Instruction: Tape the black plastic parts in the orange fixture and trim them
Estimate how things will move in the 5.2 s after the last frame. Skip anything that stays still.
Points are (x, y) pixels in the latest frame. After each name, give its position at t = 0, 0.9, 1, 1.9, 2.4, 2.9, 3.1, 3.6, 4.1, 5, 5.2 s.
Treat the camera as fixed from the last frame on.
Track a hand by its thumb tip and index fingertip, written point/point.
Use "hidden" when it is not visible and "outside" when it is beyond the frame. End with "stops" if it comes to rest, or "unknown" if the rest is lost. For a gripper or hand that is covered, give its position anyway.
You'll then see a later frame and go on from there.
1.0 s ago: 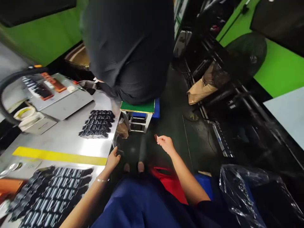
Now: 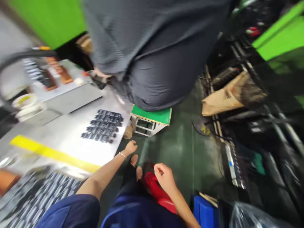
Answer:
black plastic part: (22, 189) (22, 189) (22, 189) (22, 189) (22, 189) (22, 189) (22, 189) (22, 189) (22, 190) outside outside
left hand: (139, 143)/(138, 142) outside outside outside outside outside outside outside outside outside outside
right hand: (156, 167)/(153, 171) outside outside outside unknown

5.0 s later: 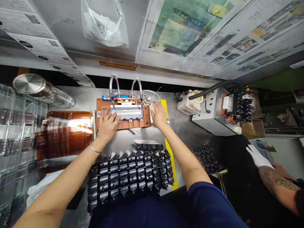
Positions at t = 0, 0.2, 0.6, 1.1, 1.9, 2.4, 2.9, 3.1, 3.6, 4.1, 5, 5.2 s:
black plastic part: (127, 113) (127, 113) (126, 111) (126, 114) (125, 110) (126, 140) (110, 201) hidden hidden hidden hidden hidden
left hand: (121, 120)/(122, 117) (121, 120)/(122, 117) (116, 117)/(108, 111) (115, 119)/(110, 116) (119, 121)/(118, 114) (116, 152)/(109, 141) outside unknown
right hand: (150, 110)/(150, 105) (159, 105)/(156, 102) (143, 110)/(144, 105) (137, 123)/(139, 112) (137, 119)/(137, 112) (145, 141)/(144, 130) outside (117, 219)/(111, 214) (53, 183)/(47, 168) (66, 167)/(67, 163) (63, 174)/(60, 175) (58, 173)/(57, 177)

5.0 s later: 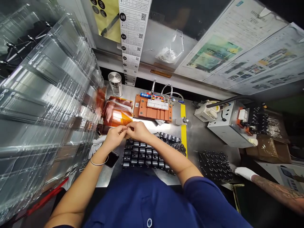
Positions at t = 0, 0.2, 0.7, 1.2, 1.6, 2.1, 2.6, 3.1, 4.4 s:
amber tape strip: hidden hidden (149, 118) (172, 129) (179, 127) (177, 122) (173, 111) (161, 106) (159, 106)
left hand: (127, 130)/(128, 130) (128, 129)/(127, 129) (109, 118)/(110, 119) (112, 122)/(113, 114) (136, 112)/(135, 108) (183, 103)/(185, 106) (167, 112)/(164, 114) (151, 105)/(148, 107) (150, 106)/(148, 106)
right hand: (127, 129)/(124, 130) (125, 127)/(124, 130) (163, 117)/(164, 118) (177, 131)/(176, 133) (181, 134)/(177, 134) (177, 132)/(174, 133) (181, 112)/(179, 113) (169, 110)/(169, 112) (169, 114)/(169, 116)

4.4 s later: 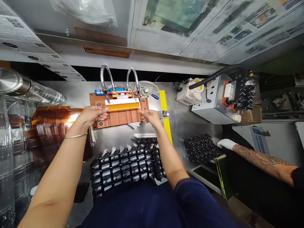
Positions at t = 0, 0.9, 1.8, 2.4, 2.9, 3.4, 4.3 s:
black plastic part: (145, 141) (124, 114) (123, 106) (123, 148) outside hidden hidden
left hand: (110, 110)/(106, 111) (118, 122)/(119, 118) (113, 112)/(104, 107) (103, 190)/(112, 192) unknown
right hand: (141, 113)/(142, 116) (124, 124)/(120, 119) (137, 110)/(139, 103) (119, 185)/(115, 178) (83, 167)/(75, 158) (65, 148)/(67, 134) (48, 170)/(49, 165)

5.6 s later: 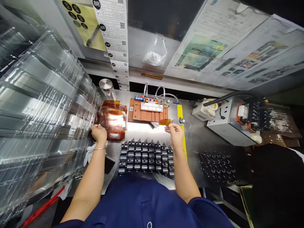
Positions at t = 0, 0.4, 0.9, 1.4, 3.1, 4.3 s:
amber tape strip: (164, 122) (169, 130) (170, 129) (166, 116) (152, 109) (154, 107)
left hand: (102, 125)/(100, 123) (106, 125)/(105, 119) (178, 103)/(179, 105) (168, 109)/(167, 115) (143, 109)/(140, 109) (146, 118)/(146, 116)
right hand: (167, 124)/(167, 126) (175, 136)/(172, 137) (173, 135)/(169, 134) (174, 117)/(172, 118) (161, 111)/(163, 113) (148, 120)/(144, 117)

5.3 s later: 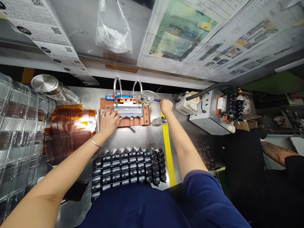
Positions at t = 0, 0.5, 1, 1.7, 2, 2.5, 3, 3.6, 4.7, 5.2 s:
amber tape strip: hidden hidden hidden hidden hidden hidden (125, 121) (125, 127) (128, 122) (128, 111)
black plastic part: (128, 111) (128, 110) (128, 111) (128, 134) (127, 120) (132, 119) stops
left hand: (121, 118)/(121, 115) (119, 112)/(112, 108) (119, 113)/(113, 112) (121, 140)/(117, 135) (120, 125)/(112, 118) (127, 115)/(127, 111) (126, 126)/(125, 123) (118, 133)/(113, 133) (115, 125)/(107, 127) (120, 112)/(110, 112)
right hand: (159, 103)/(160, 104) (154, 102)/(154, 101) (142, 111)/(142, 109) (139, 138)/(144, 124) (138, 126)/(141, 118) (141, 96)/(139, 98) (125, 130)/(121, 125) (140, 123)/(139, 121) (141, 122)/(142, 123) (142, 111)/(144, 113)

